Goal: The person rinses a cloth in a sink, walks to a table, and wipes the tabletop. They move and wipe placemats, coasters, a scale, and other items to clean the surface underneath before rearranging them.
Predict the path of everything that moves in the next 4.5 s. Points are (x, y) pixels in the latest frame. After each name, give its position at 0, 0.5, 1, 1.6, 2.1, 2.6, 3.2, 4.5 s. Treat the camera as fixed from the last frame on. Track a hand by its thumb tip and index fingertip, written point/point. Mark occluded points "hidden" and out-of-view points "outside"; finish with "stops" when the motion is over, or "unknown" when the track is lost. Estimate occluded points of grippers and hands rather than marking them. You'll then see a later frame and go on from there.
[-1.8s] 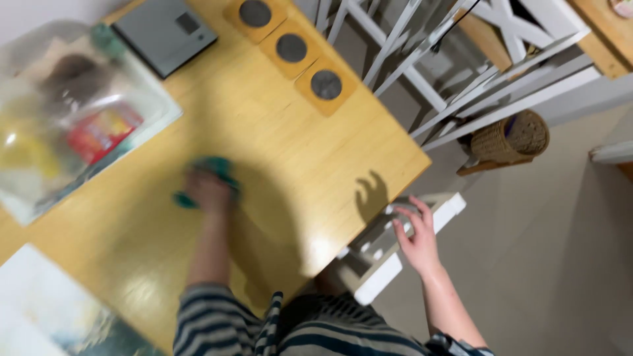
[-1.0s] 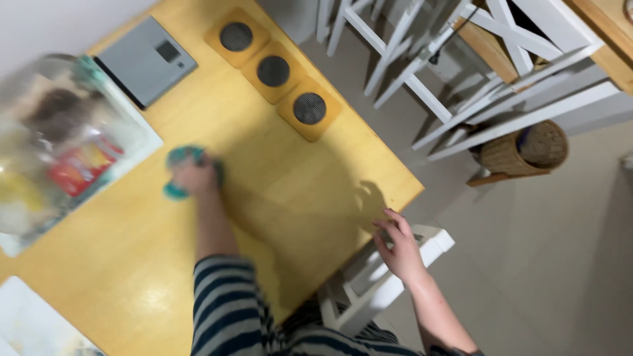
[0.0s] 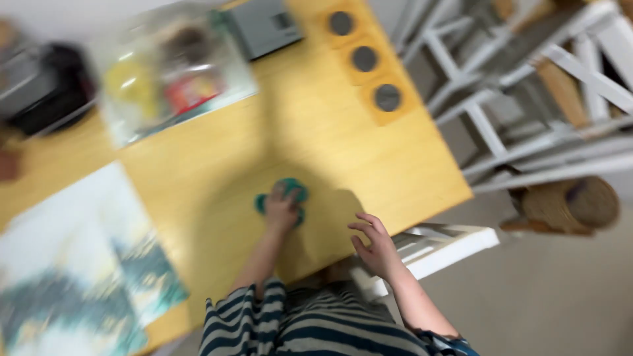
teal cleaning cloth: (283, 200) (115, 288) (122, 306) (157, 257) (263, 249) (276, 224) (314, 217) (375, 207)
white and teal marbled placemat: (117, 237) (117, 237) (127, 246) (302, 189) (307, 199) stops
left hand: (299, 206)/(301, 192) (120, 281)/(109, 269) (144, 302)/(145, 283) (162, 253)/(161, 234) (269, 266)/(284, 254) (294, 234)/(294, 223) (322, 231)/(327, 217) (385, 219)/(394, 208)
right hand: (352, 238)/(349, 226) (214, 258)/(212, 245) (177, 248)/(179, 240) (317, 239)/(324, 230) (310, 262)/(332, 252) (304, 271)/(322, 248) (331, 273)/(334, 255) (325, 280)/(331, 269)

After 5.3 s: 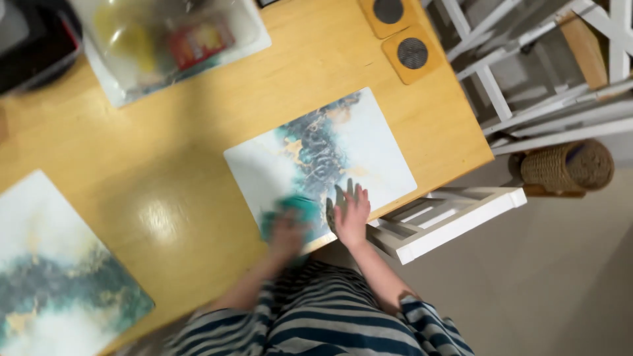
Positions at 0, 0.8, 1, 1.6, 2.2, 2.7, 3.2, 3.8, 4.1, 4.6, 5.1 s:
teal cleaning cloth: (290, 221) (169, 217) (169, 177) (87, 171) (152, 155) (241, 278) (170, 332) outside (5, 327) (143, 238) (117, 203)
white and teal marbled placemat: (49, 277) (49, 277) (49, 277) (49, 277) (49, 277) (49, 277) (49, 277) (40, 286) (62, 235) (274, 156) (259, 155)
left hand: (306, 229)/(312, 217) (182, 207)/(163, 195) (189, 171)/(170, 168) (90, 161)/(63, 151) (176, 150)/(164, 138) (254, 281)/(256, 272) (145, 353)/(138, 331) outside outside (166, 240)/(156, 225) (136, 202)/(128, 200)
right hand: (338, 208)/(349, 192) (301, 223)/(299, 208) (275, 233)/(270, 220) (243, 188)/(246, 171) (243, 185)/(244, 172) (248, 188)/(246, 181) (204, 262)/(197, 249) (140, 282)/(145, 268) (193, 242)/(183, 229) (335, 209)/(340, 199) (303, 170)/(306, 160)

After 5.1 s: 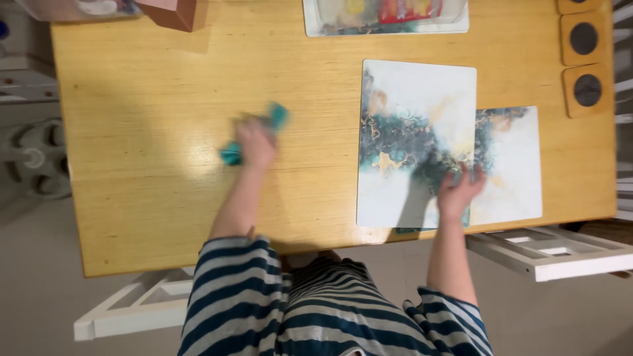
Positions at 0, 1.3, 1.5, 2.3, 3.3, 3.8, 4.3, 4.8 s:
teal cleaning cloth: (254, 135) (319, 216) (293, 221) (151, 244) (93, 78) (81, 59) (97, 102) (182, 3)
white and teal marbled placemat: (417, 144) (402, 143) stops
small pink box: (170, 13) (170, 13) (170, 13) (170, 13) (170, 13) (170, 13) (170, 13) (195, 84)
left hand: (272, 142)/(264, 136) (322, 236)/(323, 223) (292, 239)/(295, 229) (148, 254)/(160, 248) (111, 100)/(110, 84) (90, 78)/(98, 64) (85, 109)/(102, 102) (190, 20)/(195, 12)
right hand: (451, 175)/(462, 167) (322, 197)/(322, 187) (296, 205)/(299, 191) (213, 239)/(211, 225) (52, 242)/(61, 226) (59, 132)/(65, 117) (115, 7)/(160, 2) (163, 85)/(199, 89)

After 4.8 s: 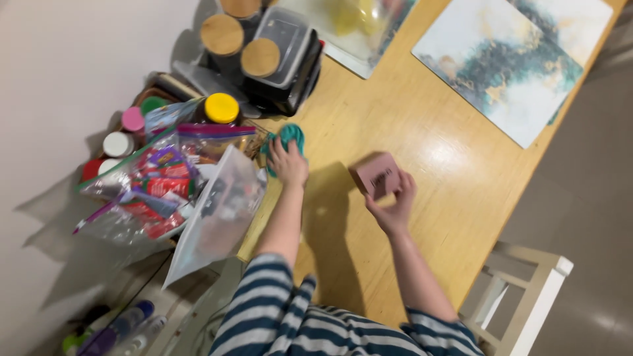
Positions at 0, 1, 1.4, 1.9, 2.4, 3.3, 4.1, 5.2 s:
teal cleaning cloth: (284, 146) (312, 120) (349, 159) (396, 242) (422, 229) (276, 257) (271, 258) (243, 251)
small pink box: (376, 175) (402, 230) (434, 239) (462, 261) (438, 248) (294, 152) (294, 133) (294, 133)
translucent zip pouch of small items: (220, 216) (220, 216) (220, 216) (220, 216) (220, 216) (220, 216) (224, 211) (267, 193)
left hand: (299, 150)/(295, 142) (334, 124)/(329, 108) (352, 135)/(345, 123) (395, 234)/(402, 221) (412, 208)/(415, 195) (293, 275)/(297, 258) (291, 274)/(292, 256) (252, 259)/(247, 246)
right hand: (367, 196)/(402, 170) (393, 252)/(422, 228) (422, 258)/(458, 241) (444, 277)/(490, 271) (426, 271)/(464, 255) (296, 174)/(303, 139) (249, 170)/(252, 158) (311, 164)/(308, 156)

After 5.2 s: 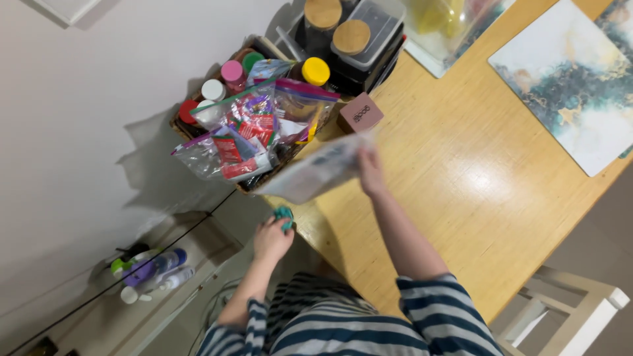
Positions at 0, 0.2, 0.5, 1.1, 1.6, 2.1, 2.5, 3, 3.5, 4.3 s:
teal cleaning cloth: (283, 220) (309, 229) (343, 241) (405, 222) (433, 312) (514, 213) (521, 226) (465, 237) (512, 241) (541, 187)
white and teal marbled placemat: (569, 87) (569, 87) (569, 87) (569, 87) (569, 87) (569, 87) (572, 85) (571, 124) (511, 172) (499, 177)
translucent zip pouch of small items: (316, 170) (299, 161) stops
left hand: (289, 228)/(287, 216) (307, 229)/(302, 212) (362, 256)/(363, 238) (434, 229)/(423, 219) (445, 323)/(454, 315) (534, 227)/(536, 214) (540, 240)/(548, 228) (471, 239)/(464, 225) (515, 239)/(488, 236) (547, 180)/(532, 179)
right hand: (363, 152)/(361, 144) (345, 151)/(360, 132) (414, 248)/(418, 239) outside (582, 350)/(578, 348) (594, 231)/(588, 222) (552, 147)/(547, 149) (601, 148)/(598, 133) (567, 156)/(562, 133) (621, 148)/(604, 126)

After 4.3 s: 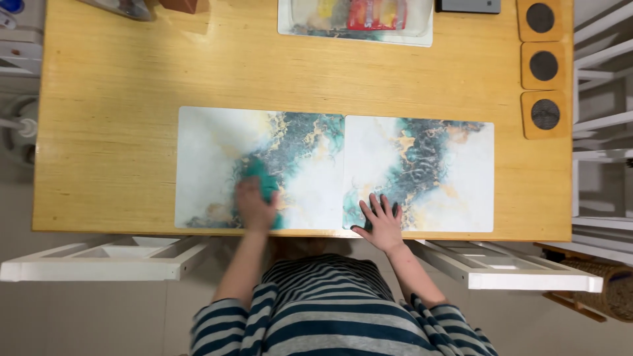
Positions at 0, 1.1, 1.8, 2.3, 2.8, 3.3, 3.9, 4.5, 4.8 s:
teal cleaning cloth: (260, 188) (190, 139) (190, 173) (330, 234) (331, 275) (560, 253) (595, 236) (535, 153) (533, 136)
left hand: (274, 191)/(258, 174) (205, 132)/(197, 123) (200, 169)/(189, 160) (328, 251)/(332, 237) (325, 255)/(346, 245) (569, 259)/(565, 243) outside (534, 141)/(517, 134) (552, 122)/(547, 112)
right hand: (354, 228)/(361, 201) (340, 226)/(360, 182) (341, 224)/(360, 184) (366, 230)/(379, 204) (381, 298)/(382, 294) (596, 354)/(592, 347) (584, 240)/(589, 226) (577, 150)/(576, 143) (547, 124)/(548, 101)

